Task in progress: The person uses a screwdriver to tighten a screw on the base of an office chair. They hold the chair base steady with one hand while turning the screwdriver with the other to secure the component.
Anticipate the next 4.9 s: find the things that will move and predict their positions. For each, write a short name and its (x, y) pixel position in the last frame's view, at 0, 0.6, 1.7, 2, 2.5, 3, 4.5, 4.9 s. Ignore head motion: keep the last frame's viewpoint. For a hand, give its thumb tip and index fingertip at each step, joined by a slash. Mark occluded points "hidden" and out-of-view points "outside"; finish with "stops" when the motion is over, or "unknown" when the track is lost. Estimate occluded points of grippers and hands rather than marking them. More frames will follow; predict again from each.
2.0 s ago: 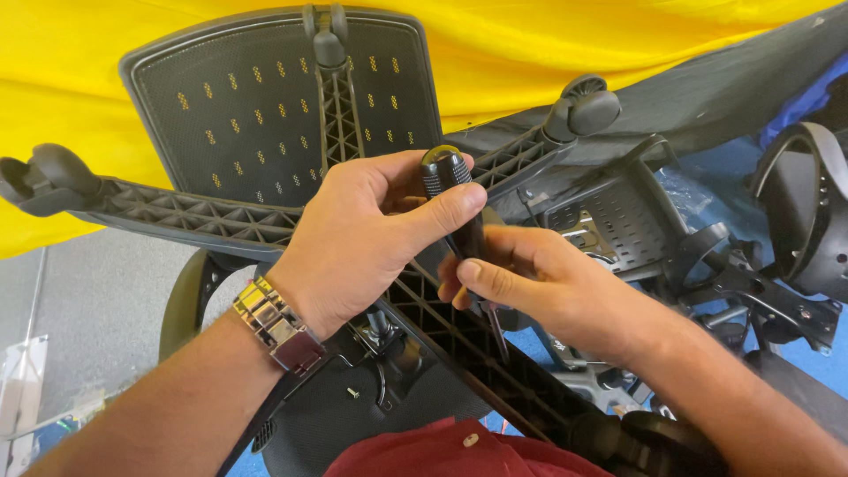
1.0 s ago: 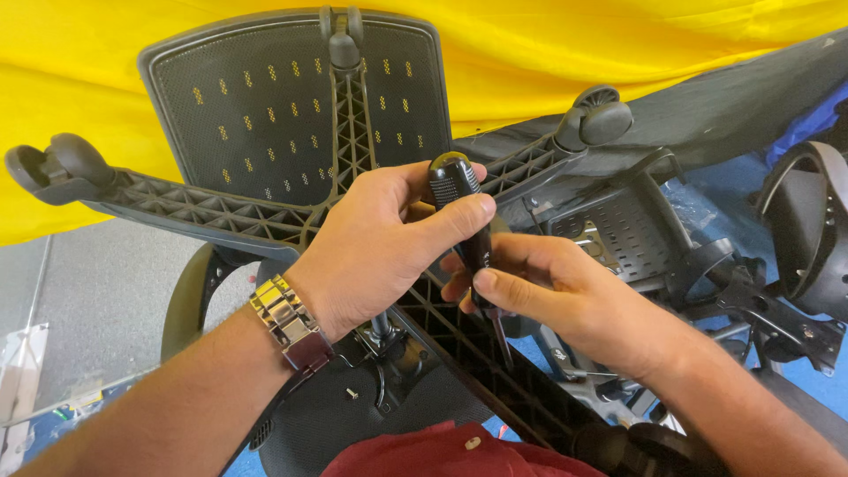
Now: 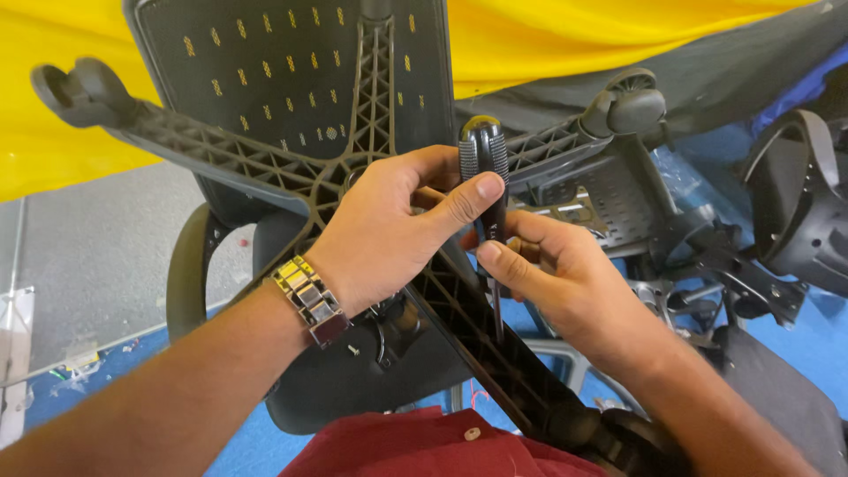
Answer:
black-handled screwdriver: (492, 220) (537, 201) (638, 120) (608, 175) (532, 244) (511, 219) (498, 217) (505, 209)
black five-legged chair base with casters: (364, 199) (364, 199) (392, 158) (409, 181) (358, 228) (375, 202) (369, 206) (366, 209)
left hand: (496, 187)/(491, 188) (466, 196)/(469, 192) (442, 356)/(409, 346) (423, 358)/(429, 341) (504, 263)/(484, 226) (494, 279)/(489, 257) (490, 277)/(486, 267) (485, 292)/(490, 281)
right hand: (484, 252)/(469, 256) (518, 235)/(501, 229) (609, 141)/(612, 112) (581, 213)/(579, 195) (511, 287)/(509, 260) (488, 255)/(484, 236) (499, 249)/(484, 220) (493, 240)/(485, 209)

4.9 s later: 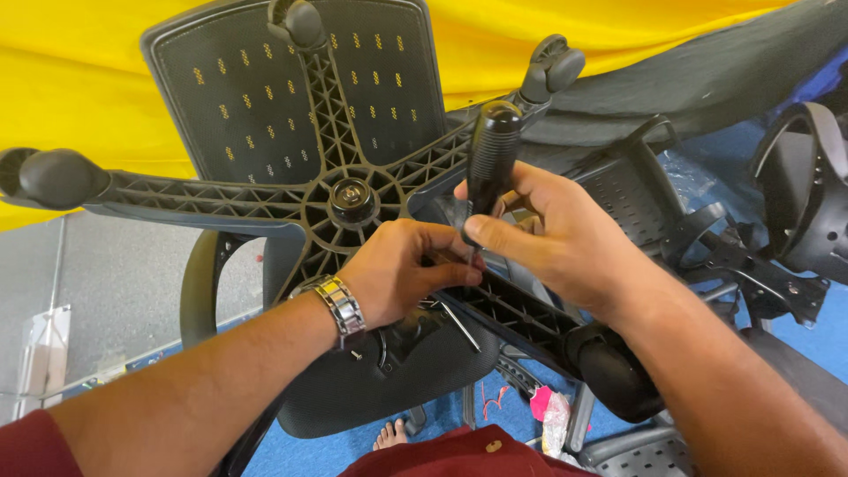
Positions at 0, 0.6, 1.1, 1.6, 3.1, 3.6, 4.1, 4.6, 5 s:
black-handled screwdriver: (484, 196) (505, 217) (503, 212) (496, 206) (463, 211) (458, 216) (454, 228) (483, 210) (475, 204)
left hand: (473, 279)/(478, 269) (469, 297)/(464, 280) (472, 299)/(464, 280) (472, 294)/(467, 280) (457, 296)/(459, 279) (457, 296)/(461, 279) (452, 301)/(439, 283) (459, 293)/(465, 279) (456, 290)/(458, 276)
right hand: (473, 227)/(466, 197) (473, 248)/(480, 233) (484, 248)/(477, 231) (475, 236)/(478, 212) (458, 250)/(460, 222) (452, 254)/(459, 219) (448, 261)/(456, 232) (455, 241)/(455, 222) (460, 236)/(456, 210)

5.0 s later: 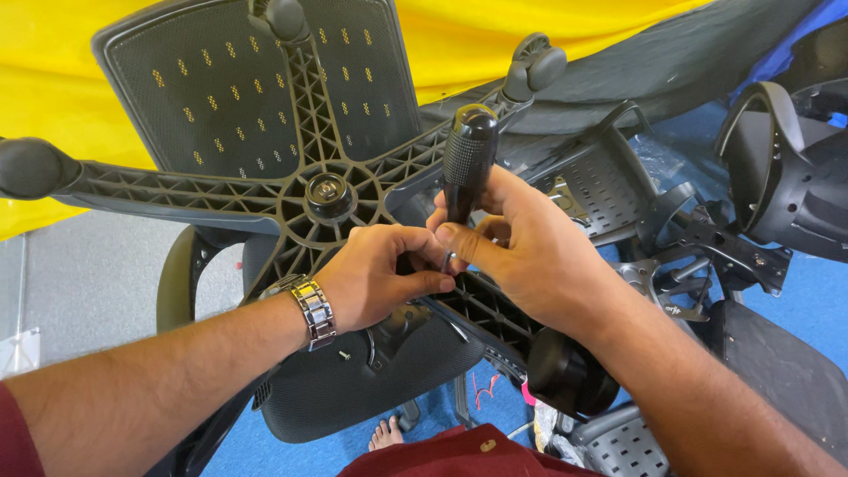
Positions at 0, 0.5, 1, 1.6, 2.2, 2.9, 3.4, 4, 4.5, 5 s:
black-handled screwdriver: (460, 199) (455, 198) (456, 209) (438, 207) (450, 210) (443, 206) (442, 207) (433, 202) (436, 207) (440, 203)
right hand: (446, 232)/(442, 206) (450, 233)/(434, 190) (443, 243)/(426, 210) (440, 247)/(435, 217) (431, 246)/(427, 213) (432, 242)/(425, 213) (427, 244)/(426, 213) (435, 241)/(433, 208) (432, 250)/(423, 221) (430, 242)/(417, 198)

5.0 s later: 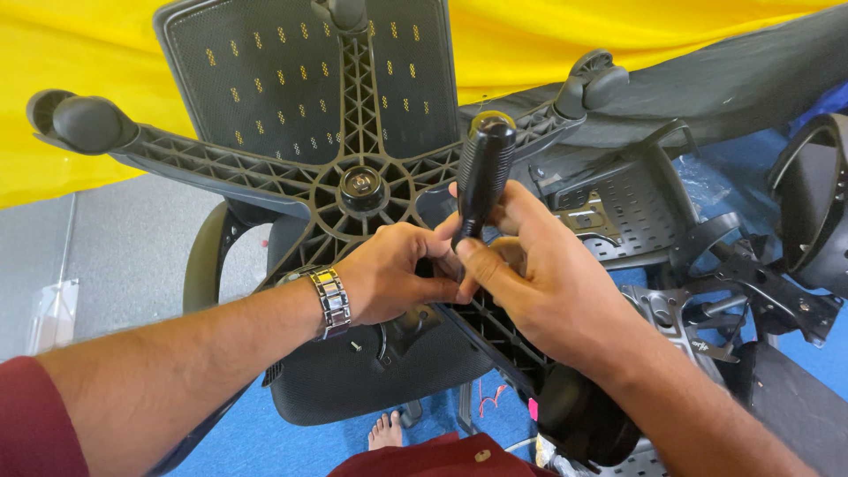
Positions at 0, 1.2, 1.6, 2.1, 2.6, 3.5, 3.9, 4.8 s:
black-handled screwdriver: (473, 208) (471, 222) (458, 226) (463, 232) (464, 230) (453, 219) (453, 215) (454, 221)
left hand: (461, 300)/(467, 291) (466, 307)/(463, 291) (463, 308)/(460, 297) (460, 312)/(459, 289) (464, 312)/(455, 297) (464, 310)/(461, 294) (461, 312)/(455, 291) (457, 313)/(450, 294)
right hand: (459, 246)/(450, 201) (445, 264)/(458, 212) (448, 268)/(460, 224) (444, 271)/(448, 224) (451, 273)/(459, 234) (447, 254)/(444, 235) (448, 258)/(448, 235) (445, 263)/(452, 232)

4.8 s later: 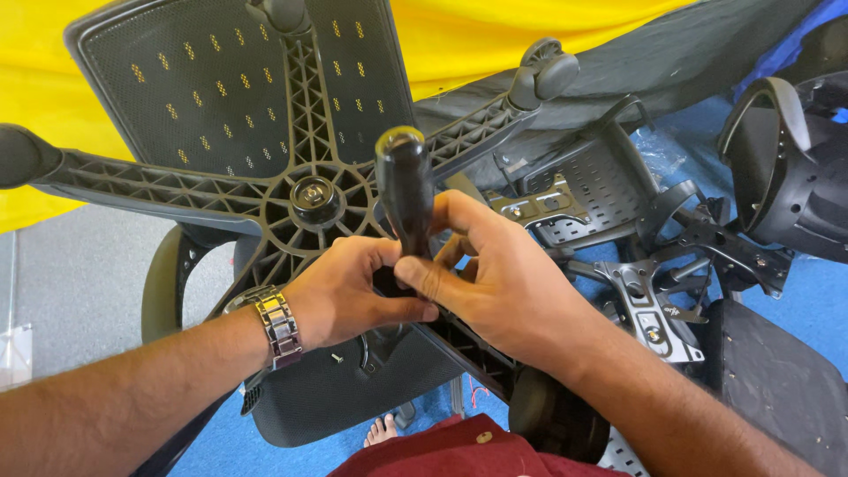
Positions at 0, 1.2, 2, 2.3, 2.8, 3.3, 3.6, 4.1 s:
left hand: (428, 317)/(419, 299) (423, 323)/(422, 306) (429, 317)/(436, 281) (420, 319)/(412, 307) (424, 318)/(419, 304) (427, 321)/(431, 303) (426, 325)/(419, 306) (423, 323)/(422, 303)
right hand: (407, 271)/(412, 237) (407, 284)/(421, 243) (410, 282)/(409, 236) (408, 280)/(422, 242) (411, 284)/(425, 246) (408, 272)/(406, 233) (415, 288)/(430, 255) (404, 281)/(420, 231)

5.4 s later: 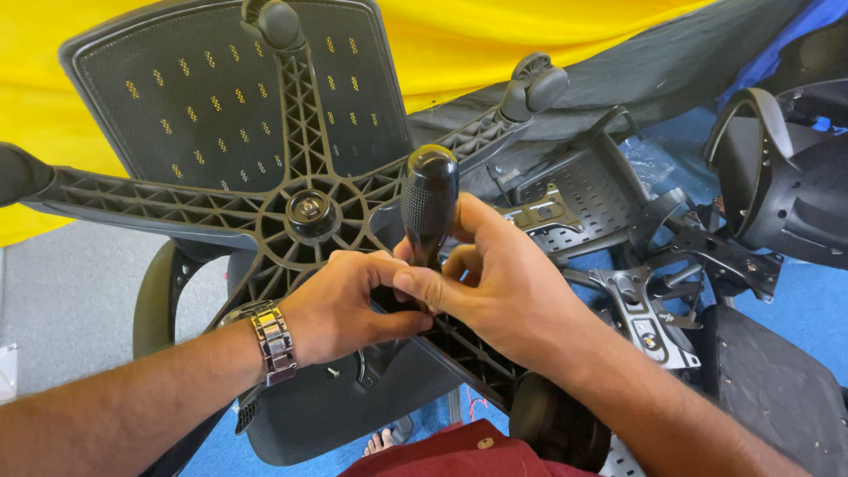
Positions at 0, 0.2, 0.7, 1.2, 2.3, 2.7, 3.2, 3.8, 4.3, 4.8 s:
black-handled screwdriver: (427, 237) (414, 227) (414, 225) (420, 252) (405, 242) (403, 253) (413, 251) (413, 255) (422, 248) (414, 256)
left hand: (423, 326)/(426, 312) (420, 327)/(431, 315) (425, 323)/(434, 312) (427, 327)/(420, 318) (417, 330)/(395, 313) (421, 335)/(420, 321) (426, 336)/(411, 316) (427, 333)/(431, 317) (429, 326)/(436, 305) (425, 329)/(429, 306)
right hand: (402, 280)/(412, 247) (411, 273)/(398, 246) (406, 269)/(404, 246) (406, 297)/(415, 255) (402, 285)/(416, 248) (403, 295)/(419, 258) (392, 291)/(409, 249) (391, 289)/(400, 254) (397, 287)/(402, 246) (400, 295)/(392, 271)

